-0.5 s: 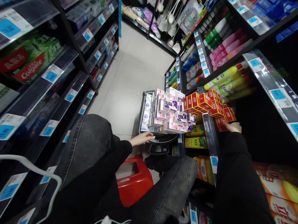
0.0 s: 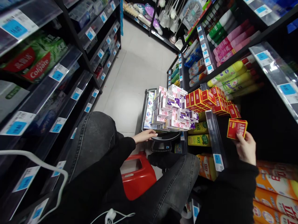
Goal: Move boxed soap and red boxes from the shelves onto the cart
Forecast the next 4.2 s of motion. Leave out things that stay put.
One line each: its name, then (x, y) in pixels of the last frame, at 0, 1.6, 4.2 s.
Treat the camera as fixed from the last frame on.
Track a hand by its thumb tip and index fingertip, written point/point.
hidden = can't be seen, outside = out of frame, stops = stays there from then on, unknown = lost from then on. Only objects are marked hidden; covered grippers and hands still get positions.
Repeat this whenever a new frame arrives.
red soap box with yellow edges: (237, 129) (180, 148) (176, 101)
left hand: (159, 135)/(156, 135) (163, 152)/(162, 145) (172, 107)/(174, 98)
right hand: (236, 132)/(237, 129) (171, 151)/(183, 149) (187, 165)/(188, 160)

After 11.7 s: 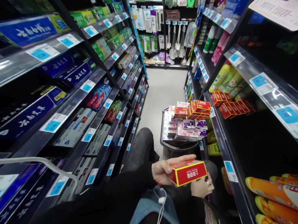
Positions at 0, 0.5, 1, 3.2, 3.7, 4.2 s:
red soap box with yellow edges: (189, 173) (194, 174) (191, 175) (184, 108) stops
left hand: (173, 174)/(194, 158) (178, 159)/(197, 180) (177, 189)/(183, 156) (216, 195)/(215, 172) (153, 131)/(148, 124) (143, 160)/(150, 153)

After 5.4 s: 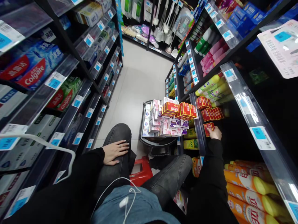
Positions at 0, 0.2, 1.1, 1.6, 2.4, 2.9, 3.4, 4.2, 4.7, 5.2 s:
red soap box with yellow edges: (209, 129) (206, 128) (223, 126) stops
red soap box with yellow edges: (193, 111) (193, 111) (217, 131) (210, 126) (219, 126) stops
red soap box with yellow edges: (186, 110) (186, 110) (186, 110) (186, 110) (186, 110) (215, 125) (216, 127) stops
red soap box with yellow edges: hidden hidden hidden hidden hidden (189, 112) (189, 112) (187, 105) (162, 96) (134, 85)
red soap box with yellow edges: hidden hidden hidden hidden hidden hidden hidden (186, 117) (187, 115) (194, 118)
right hand: (207, 128)/(212, 128) (202, 120)/(211, 117) (215, 139)/(218, 125) (207, 125)/(214, 121) (193, 111)/(200, 109) (208, 130)/(218, 125) (198, 120)/(204, 112) (189, 111)/(188, 107) (183, 118)/(187, 113) unknown

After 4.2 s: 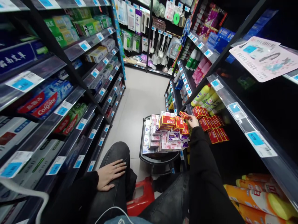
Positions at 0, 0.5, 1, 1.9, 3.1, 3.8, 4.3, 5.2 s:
red soap box with yellow edges: (168, 120) (168, 120) (168, 120) (168, 120) (168, 120) (170, 116) (206, 132) (203, 135)
red soap box with yellow edges: (184, 116) (158, 109) (133, 103) stops
red soap box with yellow edges: (185, 128) (186, 126) (193, 129) (210, 134) hidden (211, 136) stops
red soap box with yellow edges: (179, 123) (179, 123) (179, 123) (179, 123) (207, 136) stops
right hand: (187, 122)/(187, 117) (182, 129)/(186, 123) unknown

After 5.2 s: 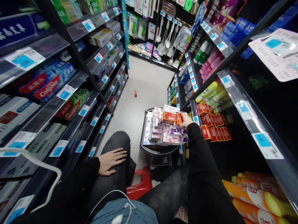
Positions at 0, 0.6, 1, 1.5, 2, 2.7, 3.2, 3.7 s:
red soap box with yellow edges: (169, 118) (169, 118) (169, 118) (166, 117) (229, 153) (223, 160) stops
red soap box with yellow edges: (179, 119) (209, 132) stops
purple and white LUX soap box: hidden (186, 131) (186, 131) (186, 131) (186, 131) (186, 131) (174, 124) (144, 163)
left hand: (115, 171)/(126, 162) (115, 170)/(127, 162) (116, 171)/(127, 162) (115, 172)/(127, 162) (117, 169)/(127, 161) (116, 171)/(127, 162) (129, 159)/(132, 154) (147, 159)/(148, 154)
right hand: (180, 126)/(179, 113) (213, 140)/(213, 125) (193, 128)/(195, 111) (168, 123)/(167, 115) (220, 150)/(240, 147) (184, 133)/(190, 120) (173, 132)/(175, 116) (183, 127)/(190, 125)

